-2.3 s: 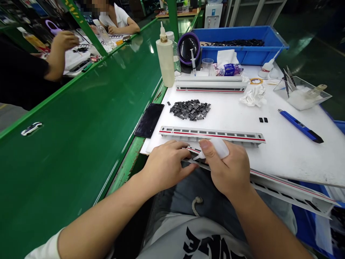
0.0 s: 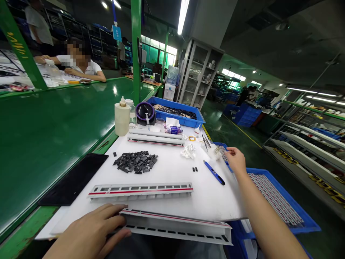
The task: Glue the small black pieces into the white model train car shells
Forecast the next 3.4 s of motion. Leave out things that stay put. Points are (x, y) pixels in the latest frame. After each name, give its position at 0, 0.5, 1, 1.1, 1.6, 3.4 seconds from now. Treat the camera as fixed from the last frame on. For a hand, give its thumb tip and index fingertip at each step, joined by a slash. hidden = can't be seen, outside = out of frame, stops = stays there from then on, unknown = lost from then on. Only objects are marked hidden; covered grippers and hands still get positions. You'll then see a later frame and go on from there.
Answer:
white train car shell with red stripe: (172, 226) (175, 227) (170, 228) (166, 229) (187, 235) hidden
thin metal rod: hidden (217, 152) (193, 223) (154, 231) (129, 225) (254, 207)
left hand: (131, 229)/(124, 232) (128, 228)/(123, 233) (130, 236)/(122, 238) stops
right hand: (224, 152)/(224, 150) (220, 142)/(223, 145) (190, 222)/(192, 221) (167, 229)/(166, 230) (134, 228)/(128, 231) (263, 203)/(263, 207)

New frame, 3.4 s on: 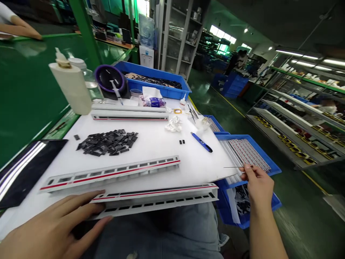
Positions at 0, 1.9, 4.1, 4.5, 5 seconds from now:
white train car shell with red stripe: hidden (172, 205) (163, 213) (159, 204) (163, 207)
thin metal rod: (237, 168) (145, 237) hidden (220, 155) (221, 160)
right hand: (245, 164)/(245, 166) (167, 253)/(156, 238) unknown

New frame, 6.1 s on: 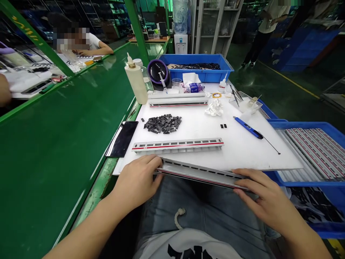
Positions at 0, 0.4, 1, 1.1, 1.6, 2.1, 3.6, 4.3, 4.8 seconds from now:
white train car shell with red stripe: (201, 175) (203, 169) (200, 166) (200, 166) (199, 164) (200, 164) (204, 166) stops
left hand: (159, 172)/(158, 171) (158, 169)/(156, 169) (158, 164)/(153, 167) (157, 164)/(153, 167) (156, 162)/(153, 163) (157, 163)/(153, 164) (158, 165)/(158, 163) (161, 166)/(160, 160) (161, 168)/(161, 161)
right hand: (239, 190)/(235, 186) (252, 183)/(246, 175) (257, 179)/(254, 181) (257, 178)/(254, 181) (255, 177)/(248, 173) (255, 176)/(248, 170) (254, 178)/(249, 170) (257, 176)/(249, 171) (259, 177)/(250, 170)

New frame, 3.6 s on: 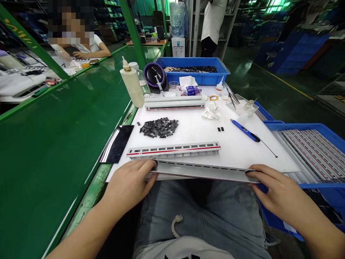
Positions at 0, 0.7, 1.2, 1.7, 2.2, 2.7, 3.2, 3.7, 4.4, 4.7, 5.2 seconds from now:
left hand: (154, 172)/(154, 169) (157, 172)/(156, 166) (157, 174)/(157, 167) (157, 174)/(157, 168) (158, 174)/(158, 168) (158, 173)/(158, 167) (154, 177)/(160, 162) (151, 175)/(159, 159) (150, 176)/(159, 163) (150, 176)/(159, 163) (192, 178)/(197, 166)
right hand: (253, 183)/(247, 175) (255, 181)/(248, 176) (258, 182)/(248, 175) (258, 183)/(248, 177) (259, 182)/(254, 176) (258, 180)/(252, 168) (259, 181)/(258, 172) (256, 181)/(261, 172) (260, 184)/(251, 172) (261, 185)/(249, 171) (252, 185)/(241, 170)

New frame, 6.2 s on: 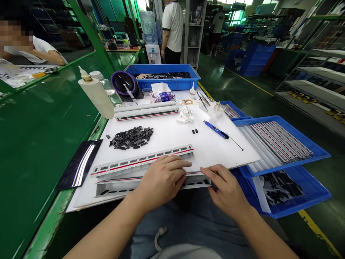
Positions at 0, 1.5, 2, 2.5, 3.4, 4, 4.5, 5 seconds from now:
white train car shell with red stripe: (143, 160) (143, 160) (143, 160) (143, 160) (142, 155) (137, 156) (136, 157) (134, 158)
small black piece: (197, 131) (197, 131) (197, 131) (197, 131) (197, 131) (195, 133) (185, 144) (185, 141)
right hand: (214, 182)/(199, 169) (214, 181)/(207, 167) (214, 181)/(207, 170) (213, 177)/(208, 170) (200, 130)/(197, 129) (197, 134)/(196, 135) (189, 148)/(182, 146) (209, 113)/(220, 102)

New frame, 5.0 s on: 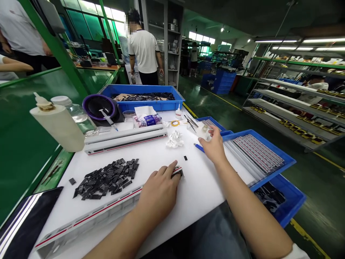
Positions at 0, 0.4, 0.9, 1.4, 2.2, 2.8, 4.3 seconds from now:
small white glue bottle: (204, 135) (204, 139) (204, 135) (208, 141) (196, 150) (194, 150) (195, 147)
left hand: (174, 182)/(178, 178) (172, 181)/(178, 176) (171, 175)/(173, 172) (173, 176)/(174, 172) stops
right hand: (201, 138)/(211, 126) (202, 141)/(201, 135) (206, 130)/(203, 128) (203, 137)/(197, 146) (186, 150)/(185, 160) stops

